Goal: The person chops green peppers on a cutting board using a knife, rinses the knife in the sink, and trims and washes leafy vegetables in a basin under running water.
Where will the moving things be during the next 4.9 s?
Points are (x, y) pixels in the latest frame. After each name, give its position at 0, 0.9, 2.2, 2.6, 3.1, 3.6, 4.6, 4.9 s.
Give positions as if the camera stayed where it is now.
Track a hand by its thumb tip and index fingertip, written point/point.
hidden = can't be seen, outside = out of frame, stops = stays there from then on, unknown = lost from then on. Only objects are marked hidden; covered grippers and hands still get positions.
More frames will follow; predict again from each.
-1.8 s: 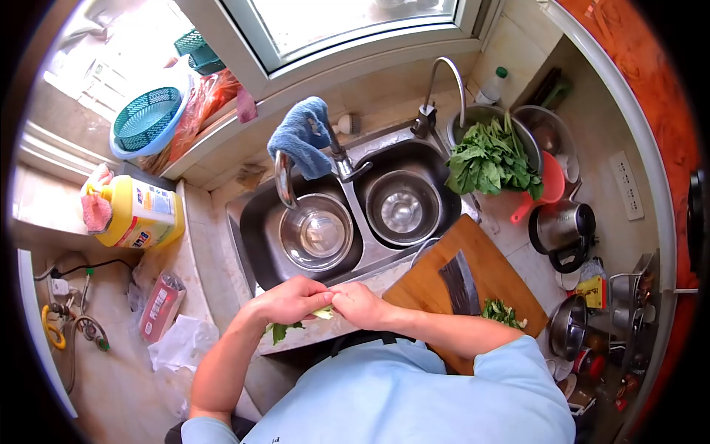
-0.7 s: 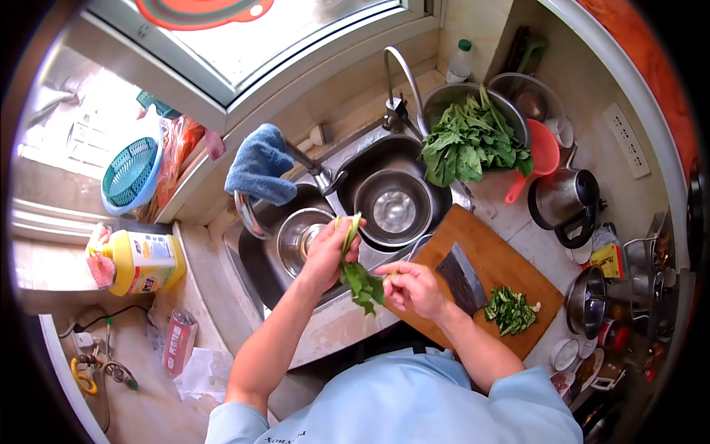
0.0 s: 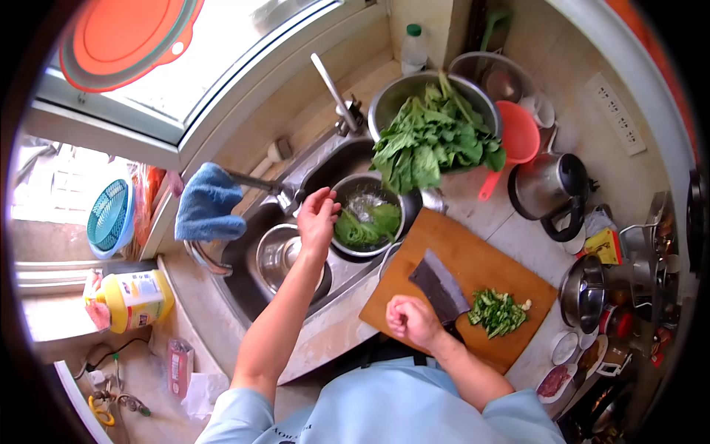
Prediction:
leafy green vegetable sprig: hidden (429, 120) (379, 296) (344, 289) (310, 289) (295, 288) (331, 250) (324, 265)
pale-stemmed leafy greens bunch: hidden (428, 116) (323, 331) (333, 330) (338, 336) stops
left hand: (330, 197)/(328, 188) (419, 97)/(412, 86) (307, 325)/(301, 302) (326, 350)/(312, 323) (297, 323)/(315, 311) (282, 320)/(301, 317) (322, 264)/(352, 261) (312, 271)/(337, 270)
right hand: (397, 308)/(398, 317) (441, 284)/(435, 300) (375, 275)/(373, 280) (357, 293)/(349, 295) (321, 343)/(320, 341) (335, 324)/(341, 330) (364, 308)/(355, 321) (350, 316)/(347, 314)

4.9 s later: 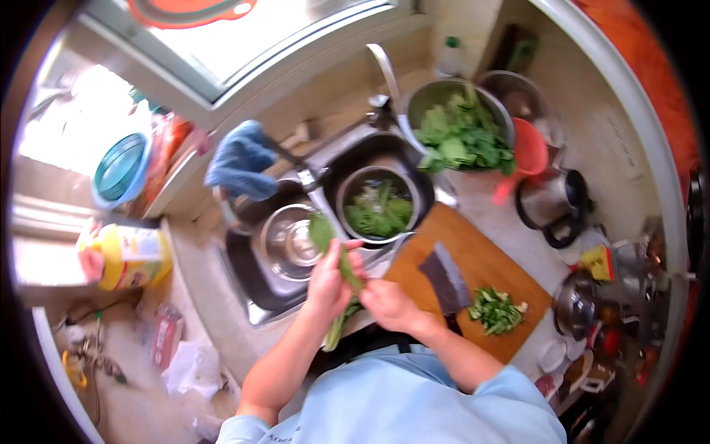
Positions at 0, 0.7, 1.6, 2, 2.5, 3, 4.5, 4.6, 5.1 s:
leafy green vegetable sprig: (333, 246) (291, 232) (374, 207) stops
pale-stemmed leafy greens bunch: (343, 319) (343, 319) (343, 319) (333, 298) (290, 272) (295, 273) (305, 277) (290, 295) (264, 292)
handful of green stem ends: hidden hidden (379, 298) (393, 306) hidden hidden hidden hidden hidden
left hand: (332, 241)/(356, 243) (301, 226)/(305, 240) (341, 240)/(334, 238) (334, 324)/(323, 315) (304, 299)/(310, 288) (282, 298)/(292, 297) (304, 286)/(301, 281) (298, 292)/(291, 287) (265, 300)/(279, 302)
right hand: (362, 291)/(357, 290) (349, 268)/(342, 277) (389, 292)/(378, 292) (387, 286)/(376, 288) (332, 312)/(335, 325) (338, 293)/(335, 312) (320, 300)/(323, 301) (319, 296)/(323, 298) (320, 285)/(326, 295)

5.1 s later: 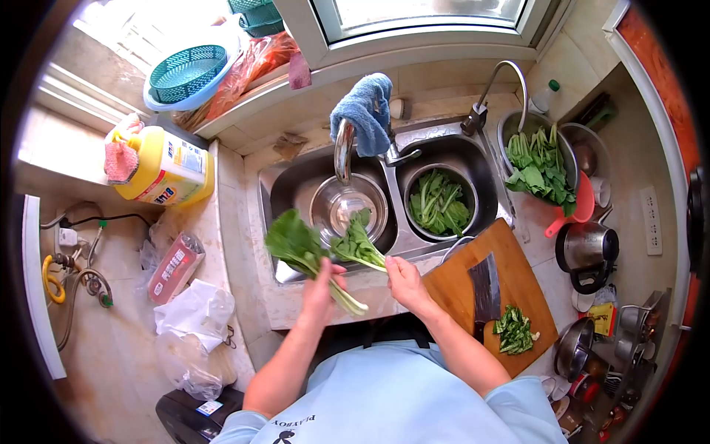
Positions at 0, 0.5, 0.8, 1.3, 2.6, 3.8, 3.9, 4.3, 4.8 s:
pale-stemmed leafy greens bunch: (324, 251) (335, 239) (344, 235) (354, 229) (317, 252) (450, 205) (451, 207) (442, 206) (442, 206)
handful of green stem ends: hidden hidden hidden hidden (410, 242) (454, 289) (452, 289) (464, 295) (464, 296)
left hand: (324, 260)/(336, 265) (349, 249)/(356, 249) (363, 254)/(367, 249) (376, 261)/(374, 254) (335, 252)/(339, 260) (440, 198)/(447, 183) (445, 206)/(449, 181) (450, 183)/(448, 180) (503, 159)/(502, 156)
right hand: (388, 259)/(388, 272) (375, 290)/(373, 301) (371, 290)/(365, 301) (371, 301)/(372, 301) (410, 249)/(407, 263) (456, 284)/(447, 279) (452, 284)/(443, 280) (463, 287)/(463, 297) (465, 284)/(452, 282)

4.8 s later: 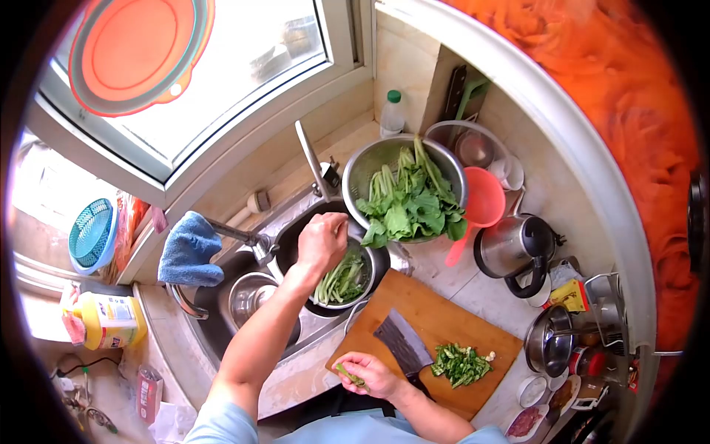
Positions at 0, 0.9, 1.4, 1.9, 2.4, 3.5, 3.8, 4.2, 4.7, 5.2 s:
long-stemmed leafy greens bunch: (430, 172) (417, 153) (237, 341) (226, 345) (228, 351) (241, 378) (239, 387) (235, 378) (282, 384) (335, 275)
handful of green stem ends: (351, 375) (383, 396) (326, 370) (278, 403) hidden (272, 379) (277, 387) (285, 397) (312, 387) (341, 375)
left hand: (344, 224)/(344, 220) (395, 125)/(400, 114) (252, 352)/(262, 340) (259, 392)/(262, 382) (262, 382)/(260, 375) (260, 377)/(262, 367) (262, 380)/(266, 372) (265, 395)/(267, 386) (281, 349)/(281, 359) (322, 251)/(319, 249)
right hand: (347, 365)/(333, 367) (374, 390)/(367, 387) (312, 349)/(312, 367) (269, 395)/(275, 403) (276, 367)/(279, 379) (270, 364)/(269, 378) (270, 365)/(275, 371) (278, 388)/(281, 398) (285, 348)/(290, 348) (338, 365)/(333, 380)

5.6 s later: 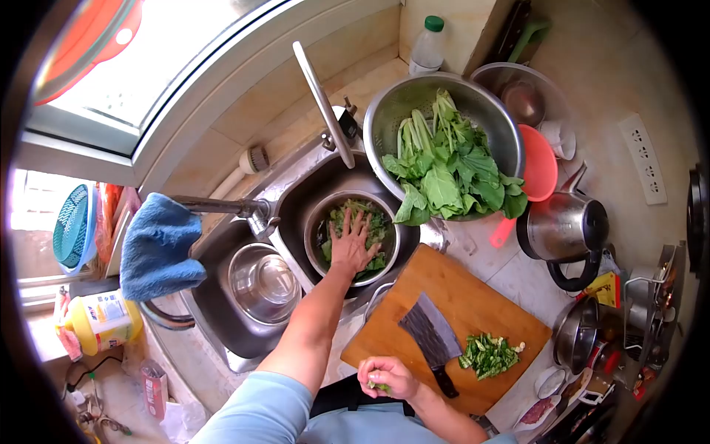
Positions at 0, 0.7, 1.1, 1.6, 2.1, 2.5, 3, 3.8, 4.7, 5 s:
dark leafy greens bunch: hidden hidden (462, 148) (461, 150) (478, 152) (322, 340) (249, 338) (264, 356) (292, 374) (341, 262)
handful of green stem ends: (379, 386) (365, 387) (357, 394) (393, 402) (421, 398) (432, 402) (304, 422) hidden (319, 371) (335, 400)
left hand: (378, 245)/(369, 215) (363, 248)/(363, 227) (329, 247)/(326, 233) (456, 104)/(428, 101) (475, 89)/(483, 89) (290, 349)/(332, 274) (265, 411)/(261, 395) (294, 409)/(286, 403) (252, 335)/(266, 343) (304, 229)/(294, 224)
right hand: (370, 375)/(367, 382) (352, 386)/(354, 389) (342, 393)/(343, 390) (376, 398)/(375, 396) (411, 388)/(407, 388) (420, 382)/(410, 389) (281, 408)/(288, 416) (297, 403)/(305, 400) (314, 353)/(310, 369) (322, 382)/(326, 399)

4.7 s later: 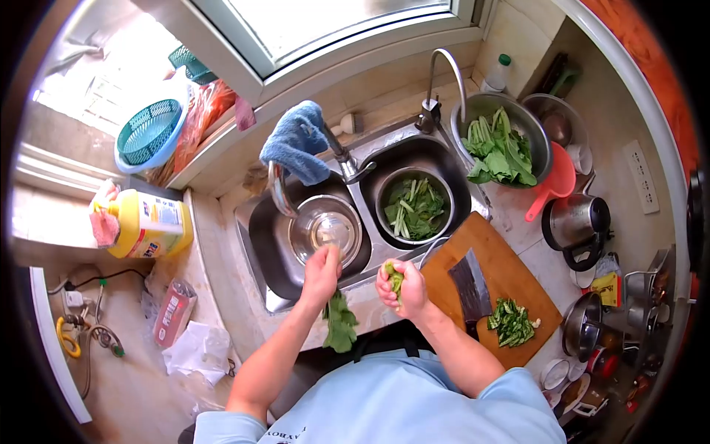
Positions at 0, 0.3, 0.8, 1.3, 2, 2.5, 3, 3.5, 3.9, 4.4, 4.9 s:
dark leafy greens bunch: (337, 313) (404, 222) (418, 215) (418, 215) (418, 215) (418, 215) (418, 215) (418, 215) hidden hidden hidden
broad-leaved greens bunch: (506, 142) (506, 142) (510, 151) (532, 131) (326, 243) (292, 264) (281, 296) (335, 328) (419, 209) stops
handful of green stem ends: (395, 280) (406, 305) (430, 322) (459, 322) (435, 297) (376, 322) (352, 327) (379, 281) (405, 309) (427, 300) (427, 295)
left hand: (336, 247)/(343, 259) (401, 172)/(385, 173) (515, 120)/(502, 113) (534, 98)/(534, 90) (382, 275)/(411, 250) (351, 297)/(351, 291) (340, 323)/(334, 318) (361, 275)/(356, 289) (420, 193)/(401, 180) (409, 208)/(412, 189) (432, 202)/(428, 177)
right hand: (395, 263)/(388, 276) (399, 286)/(398, 304) (421, 307)/(409, 311) (453, 303)/(444, 306) (443, 252)/(411, 297) (367, 313)/(363, 321) (351, 323)/(355, 339) (383, 277)/(372, 286) (408, 307)/(391, 303) (429, 299)/(414, 293) (429, 295)/(414, 289)

